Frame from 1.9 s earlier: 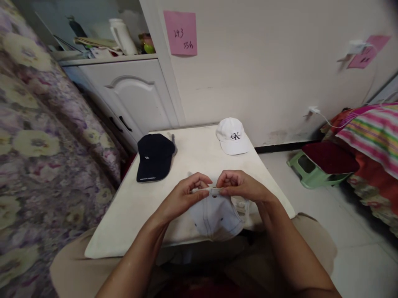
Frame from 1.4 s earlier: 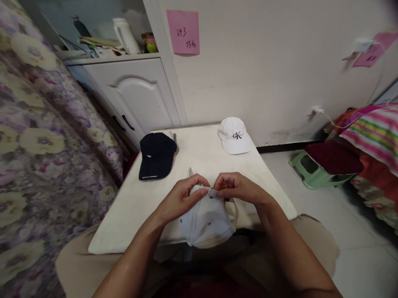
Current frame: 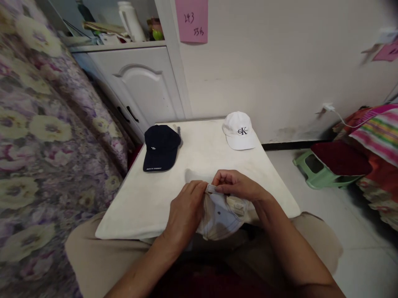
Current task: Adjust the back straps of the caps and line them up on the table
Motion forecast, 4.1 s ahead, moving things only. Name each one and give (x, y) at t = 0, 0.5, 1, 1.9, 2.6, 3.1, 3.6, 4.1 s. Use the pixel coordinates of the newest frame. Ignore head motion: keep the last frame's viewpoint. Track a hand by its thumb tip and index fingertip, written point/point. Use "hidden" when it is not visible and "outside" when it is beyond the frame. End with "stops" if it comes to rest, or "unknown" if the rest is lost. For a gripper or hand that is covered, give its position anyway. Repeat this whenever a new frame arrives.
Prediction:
left hand: (200, 194)/(209, 187) (209, 199)/(209, 188) stops
right hand: (215, 191)/(216, 188) (213, 192)/(214, 191) (211, 192)/(214, 193) (213, 191)/(214, 191) (216, 193)/(216, 194) (212, 193)/(212, 194) (213, 197)/(212, 190) (213, 200)/(212, 190)

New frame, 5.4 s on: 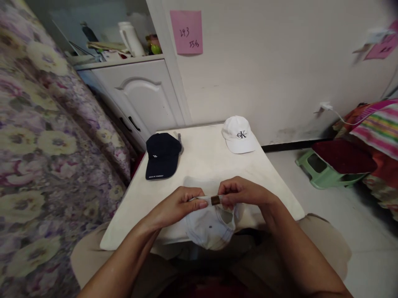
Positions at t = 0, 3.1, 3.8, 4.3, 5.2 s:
light blue baseball cap: (210, 223) (215, 195) (217, 197) (214, 194) (214, 199)
left hand: (209, 203)/(200, 212) (198, 171)/(200, 163) (190, 179)/(198, 177) (193, 172)/(201, 170) (196, 174)/(202, 171)
right hand: (221, 203)/(222, 203) (232, 168)/(226, 167) (234, 171)/(230, 175) unknown

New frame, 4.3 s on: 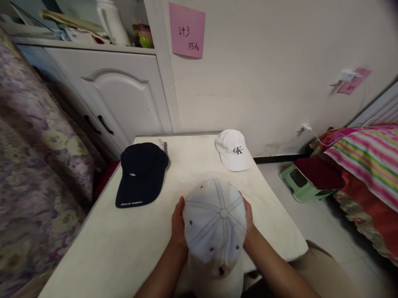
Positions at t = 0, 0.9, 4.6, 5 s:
light blue baseball cap: (215, 232) (217, 244) (168, 289) (179, 278)
left hand: (187, 199)/(198, 197) (192, 201)/(199, 199) (162, 222)/(173, 211) (152, 235)/(161, 218)

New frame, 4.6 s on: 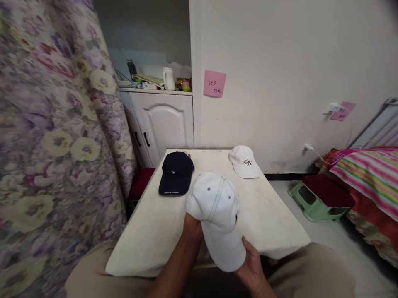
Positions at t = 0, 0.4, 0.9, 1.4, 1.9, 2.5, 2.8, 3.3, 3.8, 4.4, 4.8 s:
light blue baseball cap: (216, 214) (220, 214) (225, 212) (224, 184) (213, 157) (213, 159) stops
left hand: (201, 196)/(208, 189) (194, 205)/(199, 194) (201, 205)/(203, 196) (204, 209)/(207, 203) (205, 208)/(207, 207) (206, 208)/(208, 207) (207, 208)/(208, 206) (207, 209)/(208, 206) (207, 208)/(209, 206) (198, 209)/(199, 203) (175, 204)/(173, 196)
right hand: (241, 236)/(234, 232) (247, 237)/(243, 231) (256, 235)/(253, 230) (251, 200)/(250, 194) (222, 167)/(222, 163) (225, 167)/(222, 168) (224, 168)/(222, 169) (224, 171)/(222, 171) unknown

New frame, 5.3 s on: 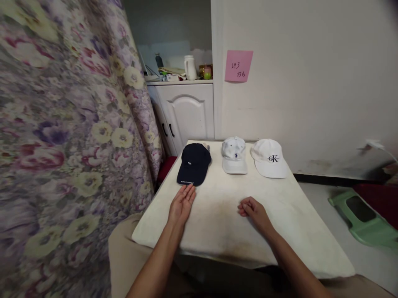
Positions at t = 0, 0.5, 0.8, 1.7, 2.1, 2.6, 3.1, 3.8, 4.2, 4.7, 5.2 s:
navy baseball cap: (194, 163) (194, 162) (195, 156) (217, 161) (247, 184) (247, 204) (247, 205) (244, 224) (244, 222) (244, 220) (248, 221)
left hand: (188, 192)/(186, 186) (186, 187)/(185, 181) (186, 173)/(185, 170) (215, 191)/(214, 179) (241, 219)/(239, 207) (228, 193)/(228, 187) (228, 195)/(227, 187) (234, 212)/(233, 211) (231, 210)/(230, 208) (229, 207)/(230, 205) (239, 207)/(237, 208)
right hand: (240, 204)/(242, 205) (241, 203)/(241, 205) (241, 203)/(241, 205) (257, 190)/(249, 185) (284, 182)/(271, 175) (283, 186)/(269, 180) (282, 203)/(276, 200) unknown

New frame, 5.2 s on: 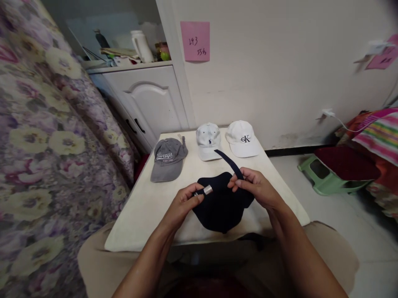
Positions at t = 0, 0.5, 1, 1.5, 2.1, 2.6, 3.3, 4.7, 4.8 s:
left hand: (205, 195)/(205, 196) (216, 196)/(212, 199) (217, 199)/(217, 201) (217, 201)/(218, 201) (209, 197)/(210, 201) (206, 202)/(210, 206) (206, 207)/(209, 209) stops
right hand: (234, 182)/(232, 182) (224, 190)/(221, 187) (219, 197)/(218, 191) (219, 198)/(216, 192) (234, 179)/(230, 188) (235, 188)/(231, 192) (220, 203)/(219, 208) (216, 206)/(217, 210) (217, 206)/(217, 210)

